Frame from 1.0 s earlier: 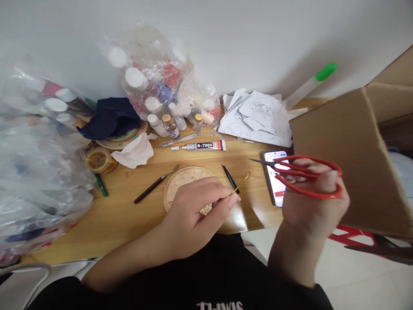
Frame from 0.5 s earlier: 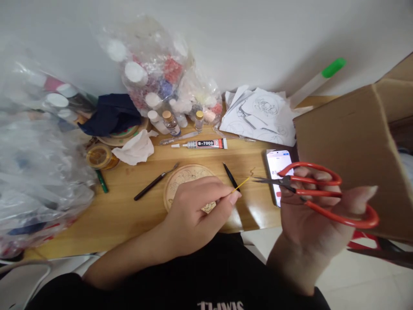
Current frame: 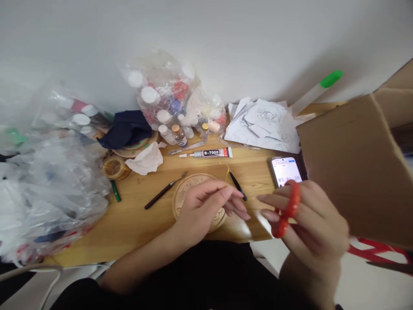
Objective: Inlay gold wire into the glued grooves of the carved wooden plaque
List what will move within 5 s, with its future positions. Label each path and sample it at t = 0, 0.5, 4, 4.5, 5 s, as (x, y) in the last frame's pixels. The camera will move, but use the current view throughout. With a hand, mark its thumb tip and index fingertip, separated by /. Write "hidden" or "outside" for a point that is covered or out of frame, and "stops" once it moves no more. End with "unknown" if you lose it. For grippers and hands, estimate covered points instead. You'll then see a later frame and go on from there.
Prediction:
red-handled scissors: (286, 209) (273, 216) hidden hidden hidden
length of thin gold wire: (227, 175) (219, 175) (246, 254) (227, 237) (220, 240)
left hand: (234, 188)/(241, 200) (228, 190)/(237, 204) (234, 205)/(229, 214) (233, 203)/(229, 216) (213, 196)/(218, 203)
right hand: (261, 210)/(259, 207) (260, 210)/(254, 214) unknown

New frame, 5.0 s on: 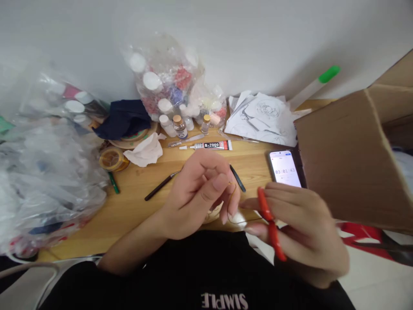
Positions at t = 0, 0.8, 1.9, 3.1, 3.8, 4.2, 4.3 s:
red-handled scissors: hidden (250, 199) (275, 200) (280, 199) hidden hidden hidden
length of thin gold wire: (235, 215) (234, 186) (242, 192) (246, 193) (251, 182) (263, 235) (263, 251)
left hand: (227, 176)/(231, 183) (230, 180)/(244, 179) (251, 193)/(256, 186) (248, 200)/(267, 190) (233, 173)/(237, 176) (231, 165)/(228, 174) (234, 167)/(228, 177)

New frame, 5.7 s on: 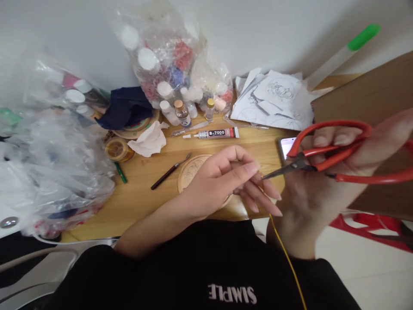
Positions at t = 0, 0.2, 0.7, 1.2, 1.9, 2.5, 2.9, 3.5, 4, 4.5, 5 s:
red-handled scissors: (326, 158) (315, 147) (305, 133) (373, 132) (262, 166) (254, 165) stops
length of thin gold wire: (284, 248) (290, 236) (288, 173) (236, 139) (225, 141) stops
black tweezers: (246, 168) (246, 168) (246, 168) (246, 168) (246, 168) (238, 162) (236, 163) (232, 164) (228, 186) (202, 197) (198, 195)
left hand: (257, 161)/(250, 172) (256, 159)/(249, 167) (262, 149)/(255, 156) (229, 135)/(228, 137) (213, 146)/(210, 147) (196, 170)/(193, 172) (195, 170)/(193, 173) (192, 168)/(190, 172) (192, 170)/(189, 174) (190, 172)/(188, 175) (191, 172)/(186, 177)
right hand: outside/(333, 153) (381, 103)/(330, 131) (340, 101)/(309, 127) outside/(364, 132) (262, 164)/(265, 168) (242, 165)/(239, 152) (240, 160)/(234, 151) (234, 166)/(230, 155) (223, 190)/(218, 182) (201, 192)/(196, 182) (198, 191)/(189, 186)

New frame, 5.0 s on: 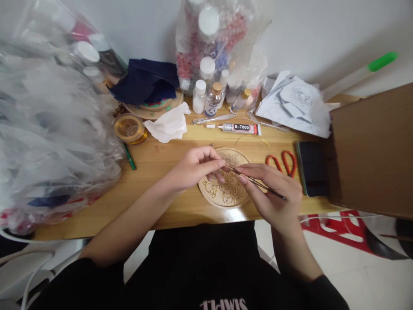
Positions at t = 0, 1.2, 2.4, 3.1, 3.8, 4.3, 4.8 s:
black tweezers: (258, 183) (257, 183) (245, 173) (255, 174) (250, 172) stops
left hand: (226, 162)/(221, 167) (223, 156)/(223, 161) (221, 164)/(226, 156) (224, 168)/(227, 161) stops
right hand: (239, 182)/(234, 175) (242, 178)/(239, 173) (235, 168)/(234, 167) (241, 171)/(241, 167) stops

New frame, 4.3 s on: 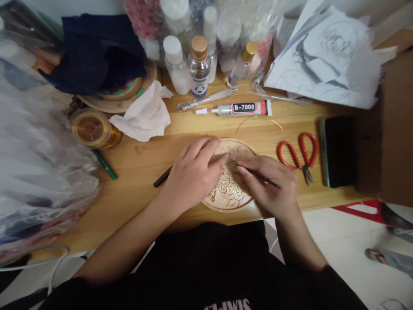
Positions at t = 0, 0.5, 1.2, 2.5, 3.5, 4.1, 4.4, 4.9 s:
black tweezers: (257, 175) (259, 174) (279, 161) (256, 168) (258, 167) (268, 164) (271, 163) (272, 162)
right hand: (239, 171)/(237, 168) (241, 170)/(239, 166) (261, 153)/(261, 152) (238, 166)/(235, 162) (240, 165)/(237, 161) (248, 161)/(246, 156) (251, 158)/(251, 154) (253, 157)/(254, 155)

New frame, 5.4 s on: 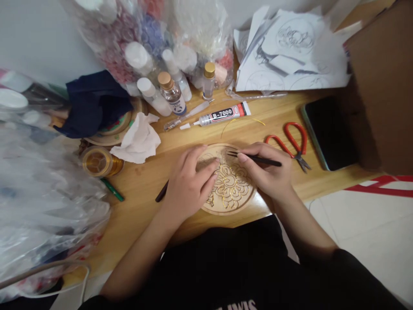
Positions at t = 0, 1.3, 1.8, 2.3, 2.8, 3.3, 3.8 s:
black tweezers: (255, 159) (258, 155) (272, 152) (282, 155) (284, 155) (280, 155) (263, 170)
left hand: (214, 173)/(219, 161) (214, 172)/(217, 162) (210, 171)/(216, 164) (203, 177)/(200, 174) (207, 184)/(198, 177) (212, 171)/(207, 169) (217, 177)/(218, 162)
right hand: (238, 157)/(237, 156) (243, 151)/(242, 154) (255, 144)/(257, 151) (267, 146)/(265, 153) (269, 147)/(266, 154) (263, 146)/(263, 153) (246, 166)/(247, 162)

